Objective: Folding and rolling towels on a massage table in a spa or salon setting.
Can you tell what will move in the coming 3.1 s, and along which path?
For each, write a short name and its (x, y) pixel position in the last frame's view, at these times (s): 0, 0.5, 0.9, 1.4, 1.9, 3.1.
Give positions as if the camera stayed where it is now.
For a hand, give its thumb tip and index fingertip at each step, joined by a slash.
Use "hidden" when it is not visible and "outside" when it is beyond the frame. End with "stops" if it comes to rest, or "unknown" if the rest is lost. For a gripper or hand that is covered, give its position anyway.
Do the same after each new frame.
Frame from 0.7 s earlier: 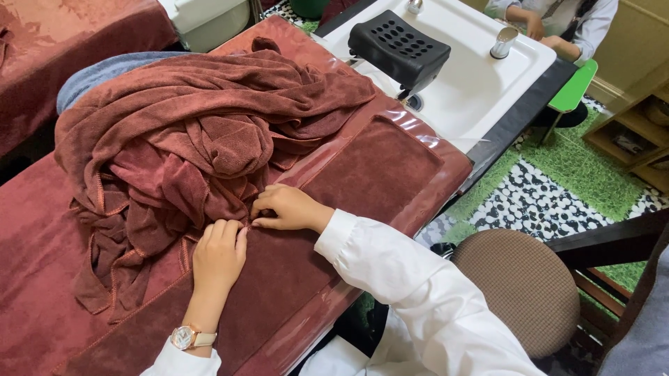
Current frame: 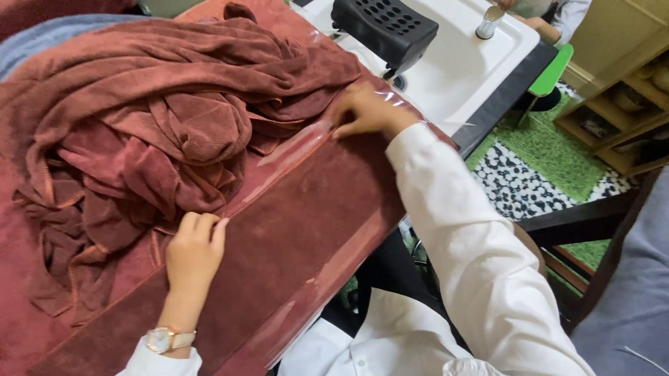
folded dark red towel: (267, 256) (268, 248) (259, 237) (262, 253) (306, 293) (277, 257)
left hand: (225, 223)/(215, 223) (213, 227)/(210, 228) (241, 311)/(227, 294) outside/(186, 368) outside outside
right hand: (333, 140)/(336, 127) (369, 96)/(378, 98) (381, 155)/(375, 147) (424, 147)/(424, 150) (462, 102)/(459, 95) (433, 155)/(432, 158)

